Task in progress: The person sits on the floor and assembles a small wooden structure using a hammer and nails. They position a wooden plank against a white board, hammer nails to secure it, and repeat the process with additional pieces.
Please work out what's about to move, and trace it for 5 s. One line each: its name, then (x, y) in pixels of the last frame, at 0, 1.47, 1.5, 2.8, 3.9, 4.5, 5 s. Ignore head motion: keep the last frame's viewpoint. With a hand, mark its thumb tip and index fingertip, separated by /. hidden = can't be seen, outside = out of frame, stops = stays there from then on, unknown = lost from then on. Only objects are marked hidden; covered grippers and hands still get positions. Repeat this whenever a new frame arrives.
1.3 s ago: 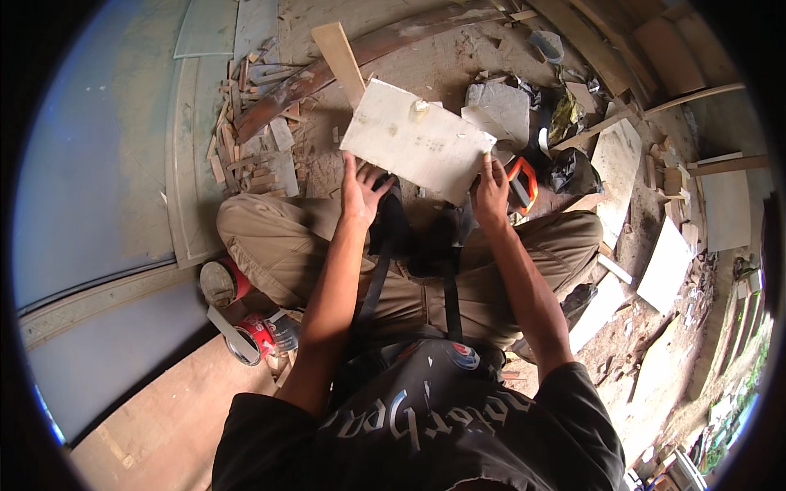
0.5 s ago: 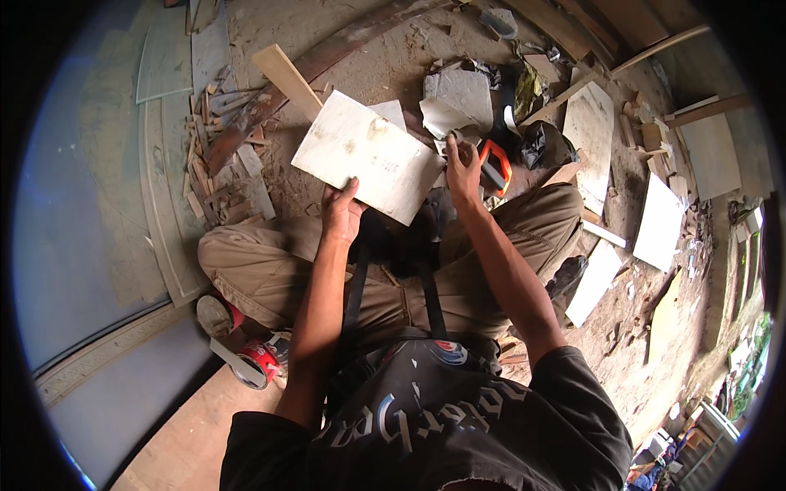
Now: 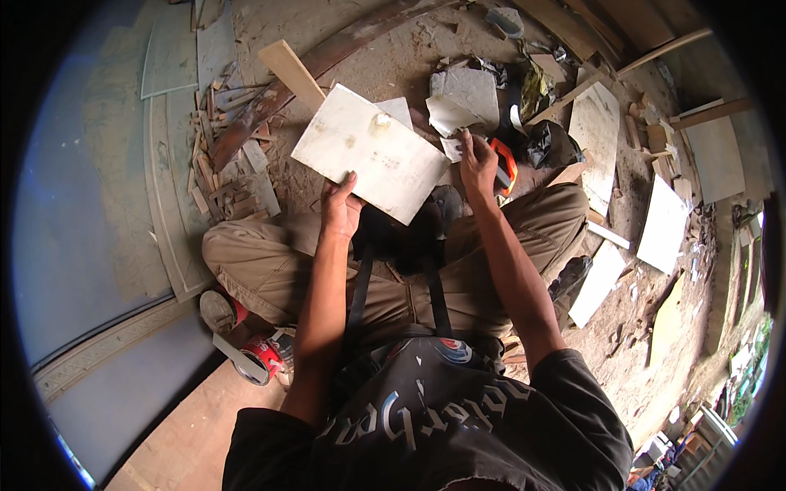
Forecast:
white rectangular board with chipped spot: (370, 152) (353, 152) (354, 152) (406, 178) (419, 182) (428, 164) (421, 144)
left hand: (354, 176)/(347, 157) (347, 177)/(336, 163) (347, 176)/(336, 162) (388, 196)/(387, 177) (405, 202)/(398, 198) (405, 196)/(398, 195) (337, 148)/(339, 147)
right hand: (462, 133)/(459, 140) (428, 166)/(427, 160) (428, 165)/(428, 158) (442, 139)/(454, 126) (465, 137)/(466, 129) (466, 135)/(466, 131) (448, 145)/(450, 149)

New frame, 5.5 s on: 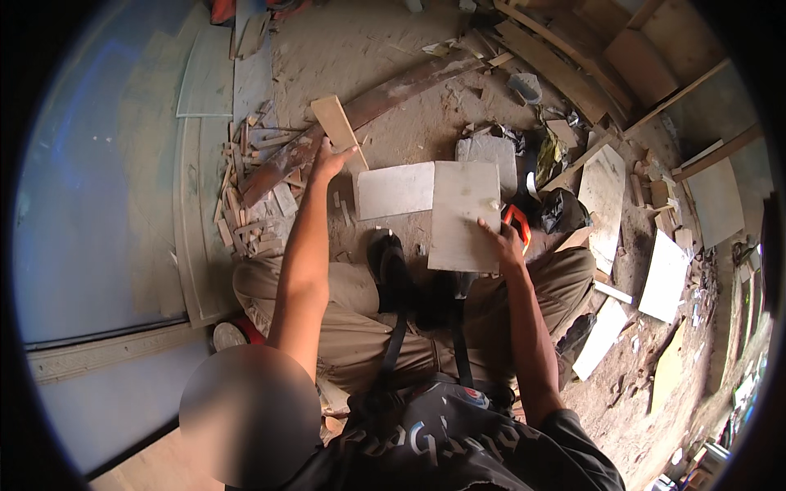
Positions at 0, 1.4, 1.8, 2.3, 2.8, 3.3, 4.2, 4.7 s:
white rectangular board with chipped spot: (465, 216) (425, 207) (417, 218) (418, 215) (430, 213) (409, 225) (473, 233) (492, 256)
wooden plank with attached white panel: (340, 133) (308, 221) (311, 205) (317, 202) (307, 192) (280, 202) (393, 210) (426, 233)
left hand: (355, 146)/(331, 136) (339, 198)/(364, 175) (356, 197)/(349, 182) (358, 196)/(333, 183) (328, 181)/(318, 171) (315, 202)/(300, 177) (383, 215)/(386, 197) (426, 252)/(417, 240)
right hand: (482, 219)/(483, 222) (421, 234)/(390, 257) (407, 248)/(382, 256) (498, 249)/(455, 223) (458, 254)/(462, 237) (439, 280)/(446, 259) (522, 251)/(506, 235) (534, 266)/(521, 255)

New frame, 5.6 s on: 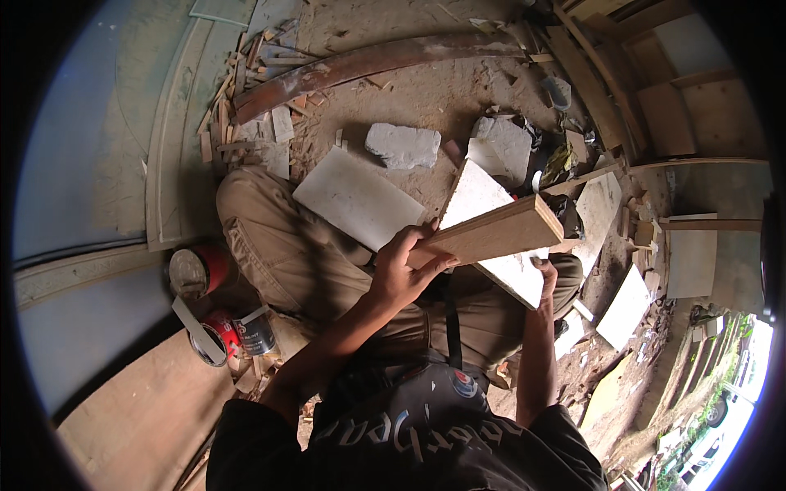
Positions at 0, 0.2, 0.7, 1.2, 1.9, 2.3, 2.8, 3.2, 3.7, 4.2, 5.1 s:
white rectangular board with chipped spot: (489, 215) (484, 213) (477, 215) (483, 172) (456, 225) (449, 222) (452, 216) (452, 217) (446, 218) (483, 197) (446, 193)
wooden plank with attached white panel: (479, 236) (473, 248) (466, 254) (410, 136) (419, 123) (524, 112) (469, 125) (434, 131) (403, 141) (457, 99) (447, 186)
left hand: (452, 260)/(434, 230) (444, 272)/(426, 232) (430, 275)/(419, 247) (336, 179)/(348, 134) (326, 164)/(323, 105) (374, 187)/(343, 111) (377, 147)/(373, 122) (330, 149)/(368, 130) (317, 147)/(357, 145) (410, 120)/(380, 104) (380, 183)/(324, 171)
right hand: (537, 264)/(524, 244) (536, 267)/(521, 246) (530, 271)/(509, 255) (527, 224)/(511, 203) (496, 289)/(487, 262) (481, 304)/(480, 266) (508, 260)/(482, 237) (503, 266)/(483, 246) (478, 279)/(473, 254) (488, 227)/(480, 219) (450, 230)/(437, 217)

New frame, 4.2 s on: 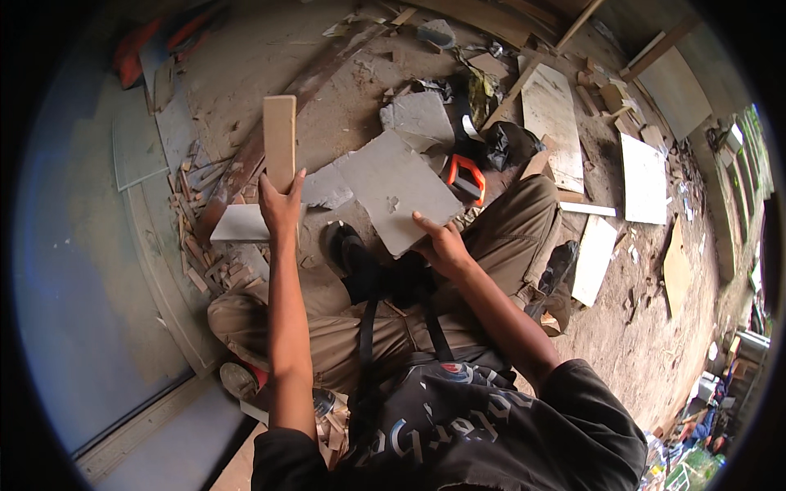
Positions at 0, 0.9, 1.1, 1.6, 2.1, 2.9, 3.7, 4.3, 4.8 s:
white rectangular board with chipped spot: (397, 190) (362, 210) (355, 205) (322, 196) (297, 241) (376, 224) (371, 238) (347, 245) (333, 218)
wooden plank with attached white panel: (281, 153) (309, 232) (264, 260) stops
piece of sandpaper: (376, 157) (376, 157) (376, 157) (376, 157) (370, 158) (401, 155) (331, 211) (444, 179) (369, 227)
left hand: (300, 173)/(274, 178) (303, 243)/(267, 258) (315, 263)/(318, 259) (308, 215)/(305, 206) (274, 262)/(274, 255) (361, 235)/(362, 233) (351, 249)/(345, 234) (310, 238)/(318, 227) (281, 225)/(289, 209)
right hand: (416, 214)/(412, 209) (381, 241)/(373, 233) (384, 240)/(375, 230) (428, 183)/(421, 189) (375, 162)/(368, 149) (408, 158)/(414, 142) (352, 223)/(338, 205) (438, 171)/(431, 162) (378, 265)/(355, 238)

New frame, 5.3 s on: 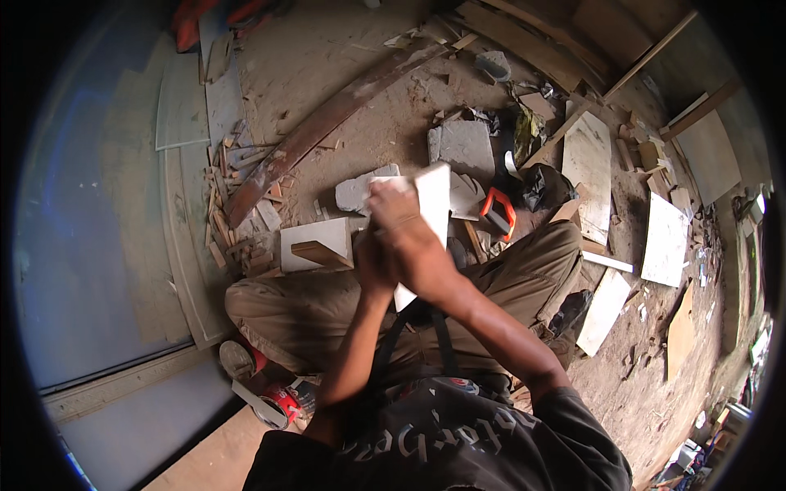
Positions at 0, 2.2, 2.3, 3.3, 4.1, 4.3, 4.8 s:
white rectangular board with chipped spot: (427, 221) (375, 294) (377, 295) (380, 297) (380, 290) (377, 292) (397, 271)
piece of sandpaper: (389, 194) (409, 227) (405, 227) (372, 236) (375, 305) (482, 263) (386, 294)
left hand: (388, 225)/(384, 211) (307, 273)/(365, 220) (310, 272)/(367, 220) (345, 243)/(388, 224) (316, 269)/(364, 224) (321, 253)/(370, 219) (358, 259)/(372, 252)
right hand: (400, 230)/(388, 193) (410, 272)/(401, 239) (413, 270)/(404, 235) (379, 289)/(371, 252) (390, 331)/(371, 301) (488, 276)/(476, 252) (390, 334)/(377, 301)

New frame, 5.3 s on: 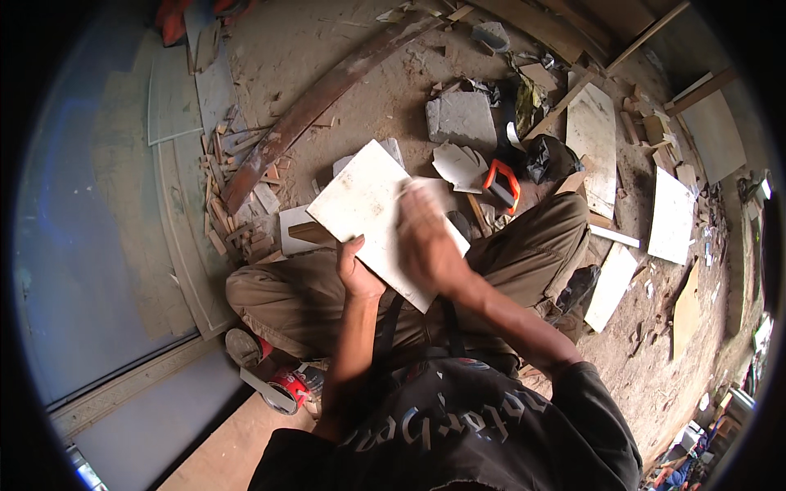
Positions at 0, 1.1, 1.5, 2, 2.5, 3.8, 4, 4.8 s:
white rectangular board with chipped spot: (382, 221) (403, 238) (414, 264) (438, 250) (444, 254) (408, 245) (357, 187) (366, 174)
piece of sandpaper: (424, 196) (383, 188) (370, 205) (419, 196) (464, 192) (411, 154) (399, 248) hidden
left hand: (353, 237)/(366, 207) (387, 253)/(380, 212) (400, 273)/(395, 225) (424, 271)/(429, 229) (427, 273)/(430, 237) (393, 254)/(378, 203) (332, 227)/(327, 178) (324, 196)/(319, 165)
right hand: (402, 236)/(402, 202) (392, 221)/(373, 182) (405, 240)/(380, 212) (476, 228)/(446, 198) (484, 203)/(471, 185) (424, 212)/(403, 174) (426, 283)/(398, 256) (423, 213)/(413, 204)

